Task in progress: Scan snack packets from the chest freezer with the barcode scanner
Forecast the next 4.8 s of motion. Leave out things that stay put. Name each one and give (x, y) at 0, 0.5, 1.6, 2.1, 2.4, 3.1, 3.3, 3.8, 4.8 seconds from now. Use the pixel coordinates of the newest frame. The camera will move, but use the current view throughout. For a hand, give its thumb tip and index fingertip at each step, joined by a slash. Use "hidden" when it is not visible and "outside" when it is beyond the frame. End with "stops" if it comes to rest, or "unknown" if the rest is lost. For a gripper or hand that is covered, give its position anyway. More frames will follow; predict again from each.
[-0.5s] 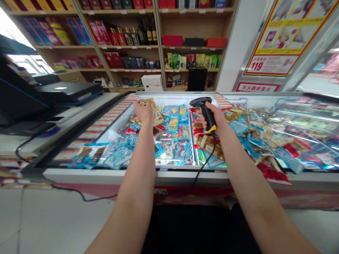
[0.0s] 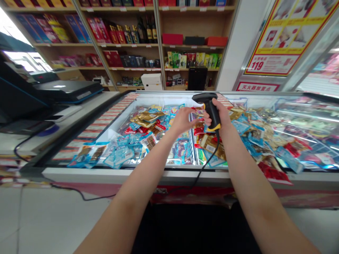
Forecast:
black and yellow barcode scanner: (210, 108) (212, 106) (203, 112) (202, 112) (202, 113) (202, 111) stops
red-edged snack packet: hidden hidden (183, 116) (181, 116) (180, 113) (179, 110) (179, 110) (180, 109) (152, 110)
left hand: (196, 120)/(195, 113) (225, 164)/(223, 142) (184, 121)/(182, 117) (179, 122)/(178, 115) (177, 120)/(177, 116) (177, 115)/(176, 113) (177, 115)/(176, 113) (177, 115)/(176, 113) (152, 110)/(148, 108)
right hand: (212, 95)/(203, 107) (215, 93)/(205, 107) (202, 101)/(198, 112) (201, 103)/(197, 112) (202, 103)/(197, 112) (203, 102)/(200, 112) (203, 101)/(199, 112) (203, 100)/(199, 112) (206, 98)/(199, 110)

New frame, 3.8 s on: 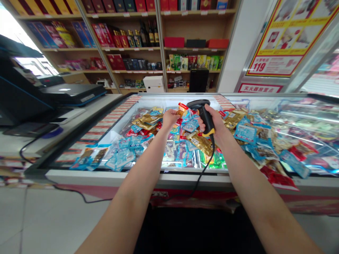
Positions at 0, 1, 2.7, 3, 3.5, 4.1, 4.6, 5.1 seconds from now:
red-edged snack packet: (181, 111) (153, 113) (153, 119) (153, 119) (153, 119) hidden hidden hidden
blue snack packet: (191, 125) (191, 125) hidden hidden (178, 113) (164, 112) (157, 117) (157, 117)
left hand: (178, 117)/(177, 115) (154, 112)/(150, 110) unknown
right hand: (205, 103)/(201, 114) (207, 101)/(201, 112) (199, 108)/(196, 117) (198, 109)/(195, 119) (197, 109)/(195, 119) (199, 108)/(195, 117) (200, 107)/(196, 116) (202, 105)/(198, 114)

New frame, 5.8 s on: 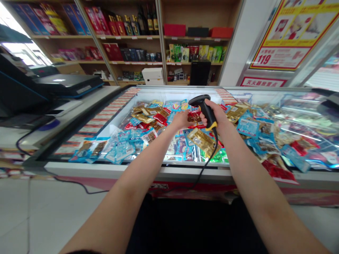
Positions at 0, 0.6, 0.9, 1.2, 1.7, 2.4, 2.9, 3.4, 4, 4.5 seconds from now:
red-edged snack packet: (193, 119) (186, 112) (182, 109) (178, 104) (177, 104) (168, 112) (161, 117) stops
gold snack packet: (201, 139) (201, 139) (201, 139) (201, 139) (201, 139) (201, 139) (201, 139) (201, 139) (198, 124) (203, 130)
right hand: (205, 97)/(200, 107) (205, 99)/(198, 107) (202, 100)/(196, 109) (201, 100)/(196, 111) (199, 101)/(196, 112) (203, 98)/(198, 109) (206, 96)/(199, 107) (206, 95)/(199, 106) (209, 94)/(199, 106) (211, 93)/(202, 104)

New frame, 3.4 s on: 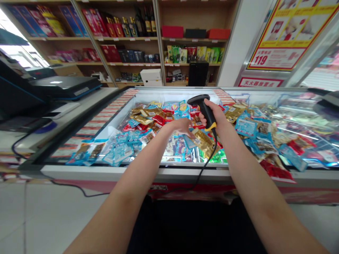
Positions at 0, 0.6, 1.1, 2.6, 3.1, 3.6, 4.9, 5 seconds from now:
gold snack packet: (201, 140) (195, 125) (200, 131) (189, 124) (184, 131) (185, 121) (177, 108) (177, 108)
left hand: (198, 132)/(192, 127) (191, 115)/(189, 114) (199, 126)/(194, 115) (193, 123)/(190, 120) (192, 138)/(193, 114) (184, 126)/(185, 115) (174, 109)/(172, 108) (174, 109)/(173, 108)

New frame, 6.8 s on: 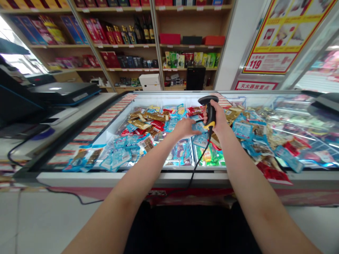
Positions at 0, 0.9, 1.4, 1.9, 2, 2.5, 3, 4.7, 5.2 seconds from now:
black and yellow barcode scanner: (210, 109) (203, 111) (199, 112) (199, 112) (199, 113) (200, 111) (200, 111) (216, 108) (209, 109)
blue snack packet: (199, 127) (178, 112) (179, 111) (179, 111) (180, 111) (179, 109) (180, 111) (153, 117) (153, 117)
left hand: (200, 133)/(196, 126) (175, 115)/(173, 112) (175, 115)/(173, 113) (175, 115)/(173, 113) (175, 115)/(173, 113) (173, 113)/(171, 111) (175, 114)/(172, 112) (196, 116)/(193, 115) unknown
right hand: (211, 99)/(205, 107) (203, 101)/(198, 110) (199, 102)/(196, 112) (198, 103)/(196, 113) (199, 102)/(197, 113) (200, 100)/(195, 112) (199, 101)/(196, 113) (220, 95)/(212, 104) (211, 98)/(205, 107)

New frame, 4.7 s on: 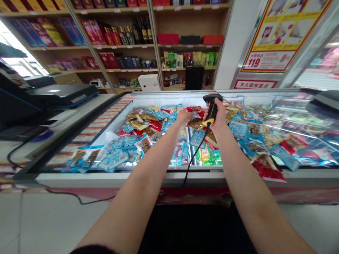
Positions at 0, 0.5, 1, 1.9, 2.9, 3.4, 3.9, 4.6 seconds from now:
black and yellow barcode scanner: (212, 107) (206, 109) (197, 113) (196, 115) (206, 110) (210, 109) (206, 110) (200, 111)
blue snack packet: (181, 111) (178, 110) (174, 109) (173, 109) (163, 114) (164, 115) (164, 115) hidden
red-edged snack packet: (195, 111) (195, 111) (195, 111) (195, 111) (195, 111) (195, 111) (190, 114) (169, 114)
right hand: (216, 95)/(209, 104) (207, 98)/(201, 107) (194, 105)/(194, 114) (193, 105)/(191, 115) (206, 99)/(201, 109) (212, 98)/(207, 107) unknown

